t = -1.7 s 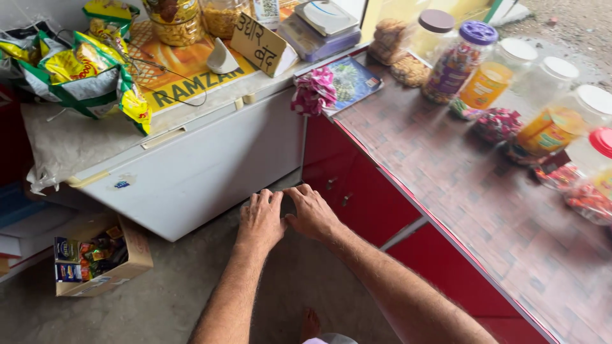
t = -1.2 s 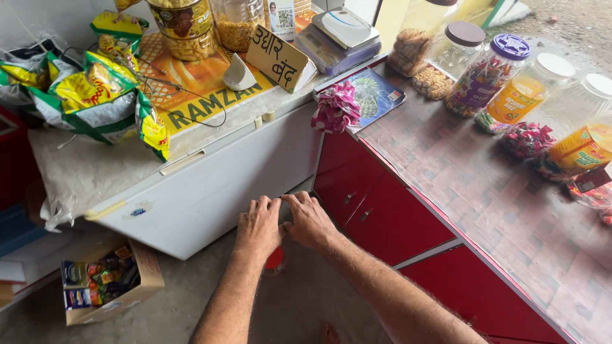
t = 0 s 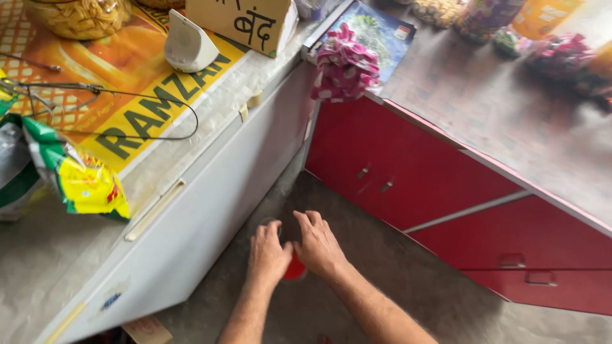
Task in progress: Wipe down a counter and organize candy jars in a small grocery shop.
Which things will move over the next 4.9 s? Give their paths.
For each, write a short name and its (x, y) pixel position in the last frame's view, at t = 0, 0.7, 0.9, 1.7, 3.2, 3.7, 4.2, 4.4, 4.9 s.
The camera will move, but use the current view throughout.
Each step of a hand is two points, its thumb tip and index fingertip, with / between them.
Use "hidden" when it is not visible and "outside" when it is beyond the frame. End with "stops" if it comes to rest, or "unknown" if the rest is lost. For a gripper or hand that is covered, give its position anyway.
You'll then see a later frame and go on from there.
clear candy jar with white lid and dark wrappers: hidden (276, 213) (278, 215) (291, 216) outside outside outside outside outside
left hand: (289, 244)/(277, 221) (283, 217)/(272, 205) (282, 215)/(266, 209) (285, 217)/(280, 207) outside/(595, 181) outside outside outside outside
right hand: (296, 245)/(298, 211) (286, 217)/(292, 199) (286, 217)/(292, 201) (291, 227)/(298, 201) outside outside outside outside outside

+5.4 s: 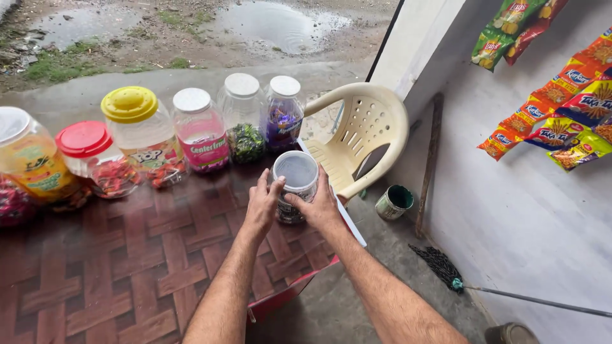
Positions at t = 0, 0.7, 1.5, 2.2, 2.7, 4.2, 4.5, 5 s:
clear candy jar with white lid and dark wrappers: (294, 185) (292, 152) (297, 146) (306, 147) stops
left hand: (282, 178)/(264, 170) (289, 136)/(262, 129) (286, 132)/(263, 131) (240, 199)/(222, 191) (152, 340)/(133, 324) outside outside outside
right hand: (286, 199)/(322, 163) (282, 149)/(310, 122) (286, 149)/(318, 125) (254, 196)/(268, 176) outside/(166, 301) outside outside outside

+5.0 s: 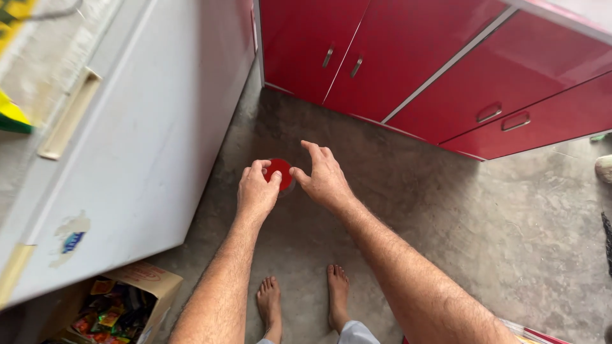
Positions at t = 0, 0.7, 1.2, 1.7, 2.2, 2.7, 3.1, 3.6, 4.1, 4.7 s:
Lotte Choco Pie jar with red lid: (279, 177) (270, 166) (269, 164) (273, 159) (289, 105) outside outside outside outside outside
left hand: (277, 174)/(266, 165) (266, 171)/(250, 166) (270, 166)/(256, 164) (263, 158)/(252, 153) (274, 87)/(259, 76) outside outside outside outside outside
right hand: (292, 171)/(306, 144) (275, 173)/(284, 153) (272, 170)/(281, 149) (277, 159)/(288, 139) (281, 124)/(315, 69) outside outside outside outside outside

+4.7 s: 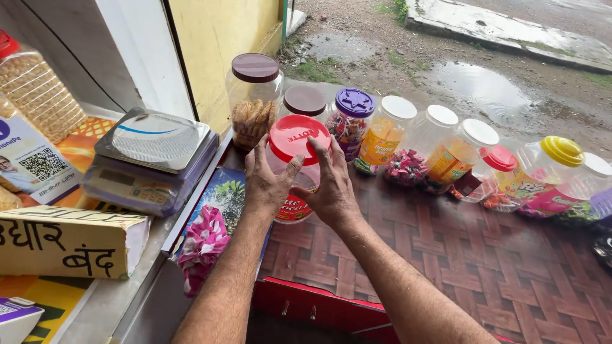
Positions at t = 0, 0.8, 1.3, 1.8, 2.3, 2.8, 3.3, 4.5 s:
Lotte Choco Pie jar with red lid: (295, 169) (310, 157) (306, 156) (309, 154) (308, 159) (311, 151) stops
left hand: (304, 160)/(265, 133) (327, 142)/(297, 125) (326, 133)/(291, 128) (324, 140)/(290, 129) (324, 157)/(291, 141) (323, 192)/(300, 176) (342, 262)/(327, 238) (320, 272)/(323, 246)
right hand: (290, 193)/(311, 138) (331, 170)/(339, 121) (330, 171)/(335, 120) (334, 187)/(356, 132) (334, 191)/(356, 137) (323, 228)/(332, 184) (354, 276)/(356, 245) (345, 273)/(329, 247)

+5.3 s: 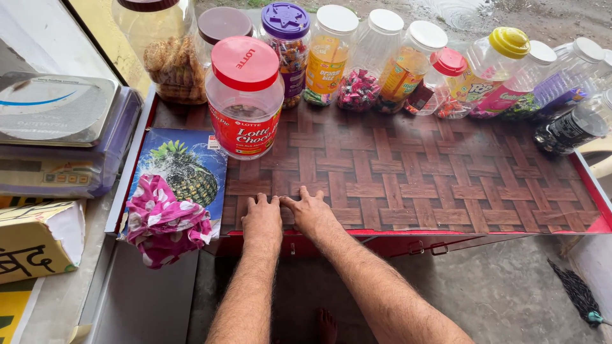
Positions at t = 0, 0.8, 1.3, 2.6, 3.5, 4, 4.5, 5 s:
left hand: (273, 230)/(275, 198) (275, 224)/(276, 195) (279, 219)/(274, 194) (284, 221)/(276, 195) (281, 224)/(270, 194) (292, 232)/(266, 195) (278, 227)/(266, 194) (286, 223)/(269, 195)
right hand: (297, 226)/(279, 196) (300, 228)/(282, 192) (304, 224)/(280, 187) (306, 224)/(280, 186) (303, 224)/(274, 188) stops

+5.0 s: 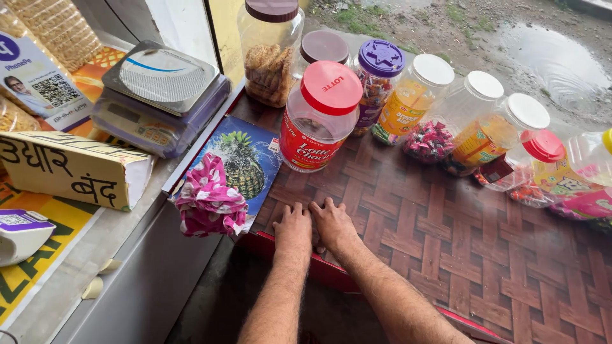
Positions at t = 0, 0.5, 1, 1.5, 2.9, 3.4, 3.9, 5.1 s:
pink cloth with white dots: (210, 198) (210, 198) (210, 198) (210, 198) (210, 198) (211, 197) (210, 179) (193, 141)
left hand: (311, 245)/(305, 212) (308, 243)/(306, 213) (307, 237)/(304, 215) (308, 245)/(303, 215) (304, 253)/(300, 240) (223, 247)/(221, 230) (201, 234)/(192, 202) (187, 164)/(174, 139)
right hand: (326, 250)/(311, 205) (331, 256)/(312, 203) (334, 257)/(313, 205) (332, 259)/(313, 207) (311, 239)/(299, 219) (245, 235)/(226, 199) (212, 220)/(195, 184) (190, 148)/(192, 135)

